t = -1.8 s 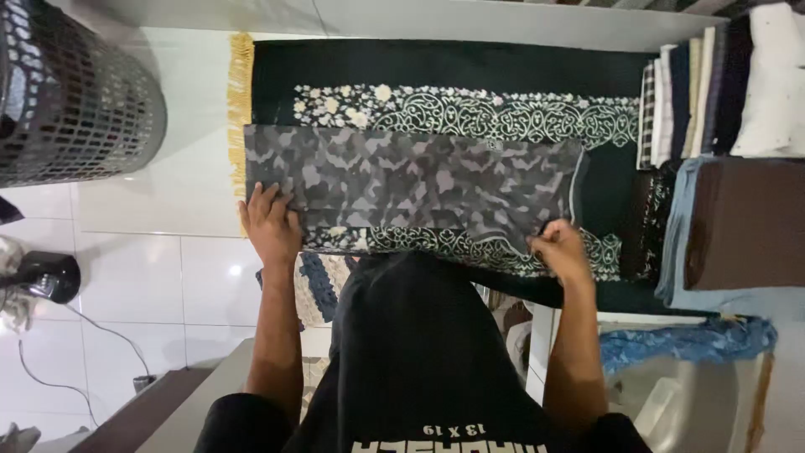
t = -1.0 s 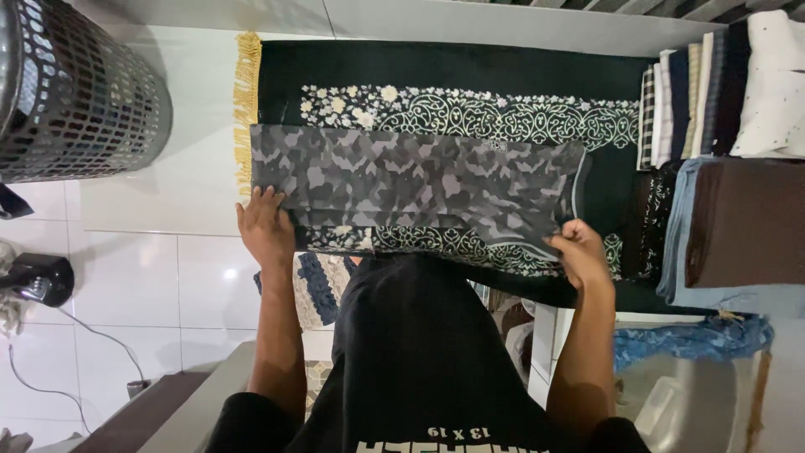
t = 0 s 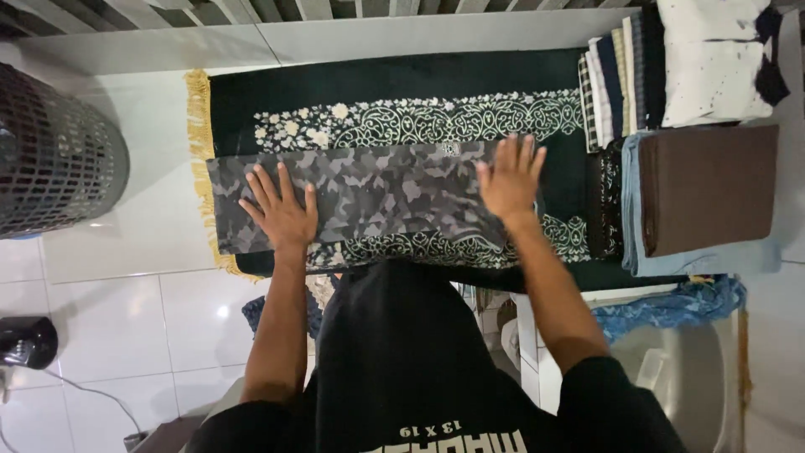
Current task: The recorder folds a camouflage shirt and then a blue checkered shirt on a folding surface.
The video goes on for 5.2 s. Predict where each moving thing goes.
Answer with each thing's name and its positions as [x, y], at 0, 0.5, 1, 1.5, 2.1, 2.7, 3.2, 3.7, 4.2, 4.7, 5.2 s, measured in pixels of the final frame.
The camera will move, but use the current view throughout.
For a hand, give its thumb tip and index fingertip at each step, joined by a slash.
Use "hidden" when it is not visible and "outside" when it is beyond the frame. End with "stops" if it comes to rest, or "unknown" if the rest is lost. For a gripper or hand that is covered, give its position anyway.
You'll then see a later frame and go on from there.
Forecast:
left hand: [308, 187]/[279, 164] [309, 183]/[276, 161] [430, 240]/[435, 212] [447, 238]/[455, 225] [452, 198]/[437, 168] [434, 190]/[441, 175] [465, 185]/[456, 151] [464, 164]/[457, 148] [463, 151]/[456, 146] [464, 155]/[462, 141] [474, 172]/[460, 138]
right hand: [477, 164]/[500, 137] [529, 144]/[527, 135] [531, 200]/[514, 189] [510, 238]/[502, 233] [499, 190]/[508, 183] [505, 182]/[507, 162] [544, 157]/[541, 131] [536, 157]/[531, 147] [541, 150]/[536, 141] [485, 181]/[497, 151] [557, 150]/[561, 123]

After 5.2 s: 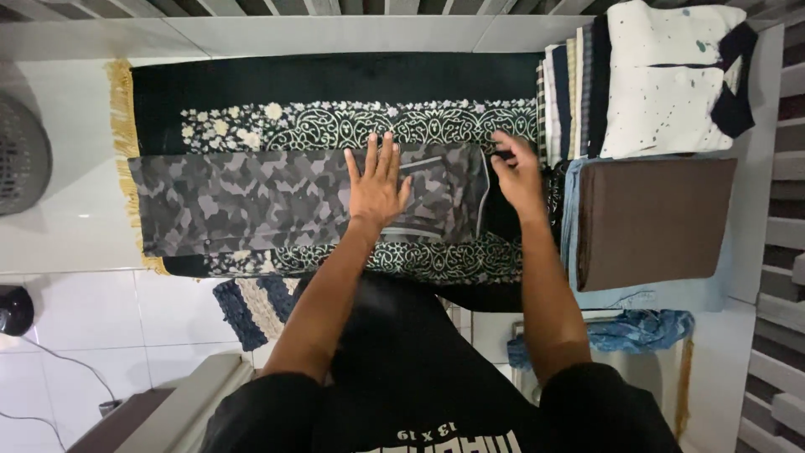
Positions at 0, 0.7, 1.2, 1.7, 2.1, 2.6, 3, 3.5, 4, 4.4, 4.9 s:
grey camouflage polo shirt: [311, 200] [316, 196] [314, 194] [338, 201] [337, 206] [323, 202] [309, 204] [306, 203] [311, 207] [339, 199] [381, 188]
left hand: [409, 179]/[395, 143] [407, 177]/[394, 142] [408, 174]/[395, 140] [272, 198]/[244, 166] [210, 202]/[171, 175] [198, 221]/[160, 195] [190, 244]/[161, 213] [174, 247]/[155, 241] [204, 254]/[192, 244] [215, 251]/[212, 245] [281, 212]/[270, 186]
right hand: [496, 158]/[498, 131] [460, 168]/[466, 146] [426, 172]/[453, 146] [405, 182]/[411, 151] [384, 180]/[407, 152] [317, 199]/[334, 171] [248, 219]/[248, 185] [203, 245]/[205, 214] [186, 215]/[210, 198] [244, 190]/[256, 187] [366, 187]/[367, 180]

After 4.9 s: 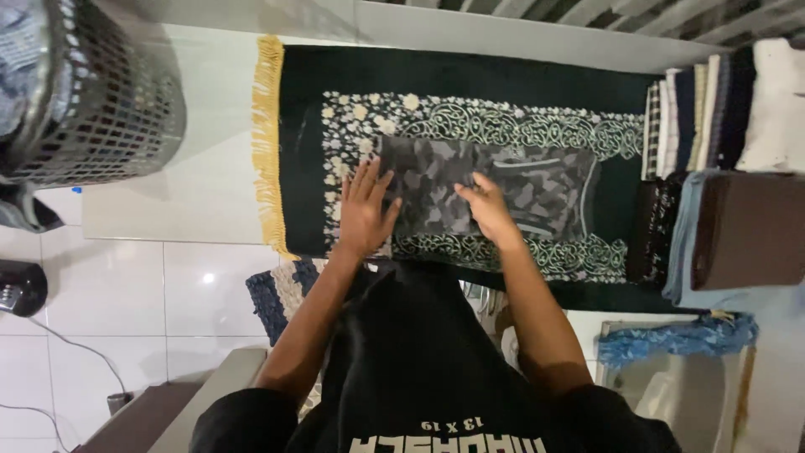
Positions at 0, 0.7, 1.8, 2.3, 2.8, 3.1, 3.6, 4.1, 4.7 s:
left hand: [395, 200]/[389, 175] [426, 196]/[411, 159] [441, 196]/[428, 159] [455, 202]/[455, 168] [421, 184]/[403, 142] [408, 182]/[383, 139] [403, 173]/[382, 157] [375, 144]/[379, 154] [391, 238]/[390, 213]
right hand: [459, 188]/[457, 182] [471, 196]/[472, 189] [477, 191]/[494, 162] [482, 195]/[483, 177] [444, 193]/[467, 159] [428, 197]/[448, 163] [435, 194]/[456, 161] [434, 198]/[453, 165] [437, 200]/[453, 167]

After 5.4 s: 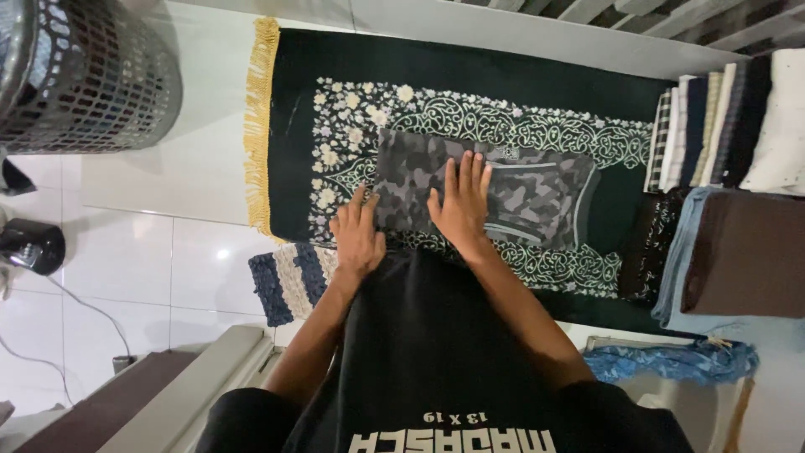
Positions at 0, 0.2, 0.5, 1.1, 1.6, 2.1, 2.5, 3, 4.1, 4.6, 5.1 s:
grey camouflage polo shirt: [484, 191] [488, 192] [489, 189] [495, 183] [550, 187] [556, 193] [543, 191] [546, 187] [494, 181] [469, 172] [466, 174]
left hand: [377, 233]/[376, 197] [416, 186]/[409, 153] [419, 167]/[395, 128] [419, 170]/[417, 157] [586, 193]/[567, 140] [562, 214]/[574, 179] [536, 206]/[538, 167] [537, 208]/[532, 162] [444, 209]/[451, 205] [458, 189]/[443, 147] [452, 193]/[423, 142]
right hand: [433, 189]/[452, 159] [429, 191]/[447, 157] [428, 189]/[449, 154] [439, 181]/[455, 154] [530, 188]/[514, 177] [593, 205]/[587, 194] [585, 201]/[582, 201] [552, 198]/[584, 167] [580, 155]/[532, 144] [494, 148]/[502, 125] [481, 149]/[497, 124]

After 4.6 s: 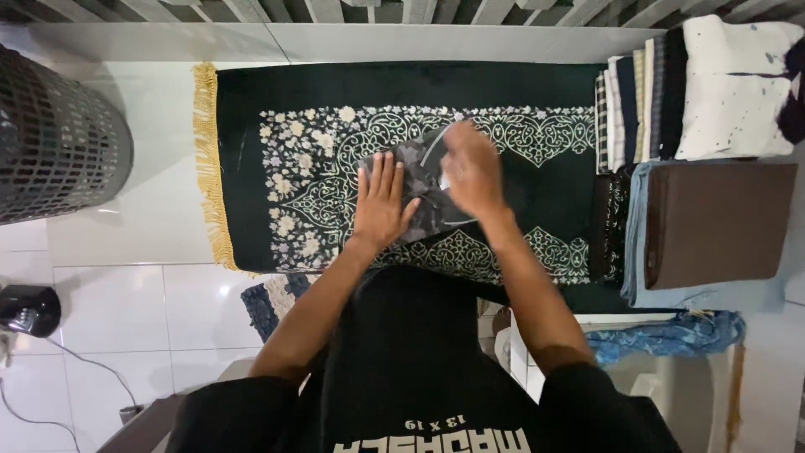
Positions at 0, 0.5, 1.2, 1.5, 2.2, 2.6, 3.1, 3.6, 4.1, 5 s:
left hand: [417, 201]/[397, 164] [413, 206]/[378, 162] [400, 193]/[383, 158] [402, 192]/[379, 155] [428, 215]/[424, 186] [427, 193]/[421, 186] [438, 231]/[426, 190] [365, 173]/[362, 167] [375, 182]/[363, 176] [381, 170]/[368, 164]
right hand: [443, 157]/[446, 135] [436, 160]/[446, 134] [446, 141]/[455, 135] [447, 138]/[446, 136] [449, 197]/[434, 182] [441, 193]/[438, 186] [437, 191]/[435, 163] stops

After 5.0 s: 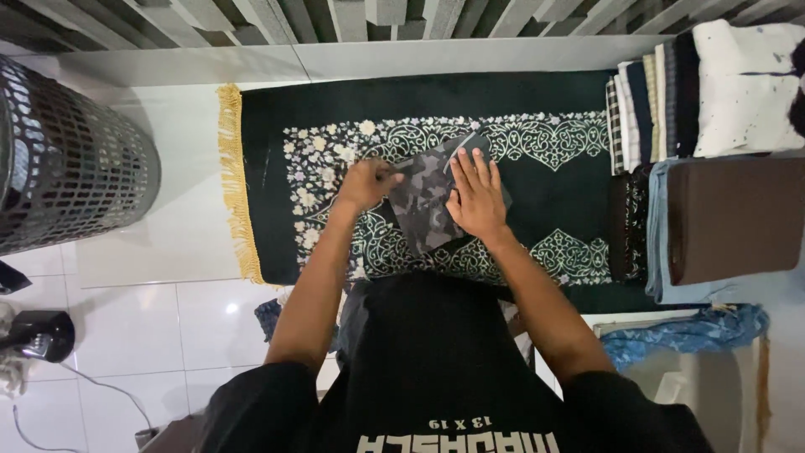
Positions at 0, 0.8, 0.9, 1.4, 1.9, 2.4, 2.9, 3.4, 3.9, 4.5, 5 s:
grey camouflage polo shirt: [443, 191] [450, 184] [457, 183] [459, 189] [469, 202] [637, 142] outside [777, 61] outside [788, 61] [784, 55]
left hand: [399, 171]/[385, 166] [433, 220]/[415, 201] [442, 228]/[414, 197] [435, 200]/[426, 191] [440, 216]/[428, 197] [595, 175]/[576, 146] [771, 126]/[741, 99] [770, 51]/[727, 64] [792, 37]/[758, 9] [769, 85]/[769, 15] [773, 91]/[733, 21]
right hand: [454, 194]/[455, 160] [483, 213]/[511, 181] [492, 218]/[529, 185] [494, 243]/[484, 240] [497, 214]/[472, 170] [678, 149]/[640, 111] outside outside outside [793, 45]/outside [791, 43]/[799, 10]

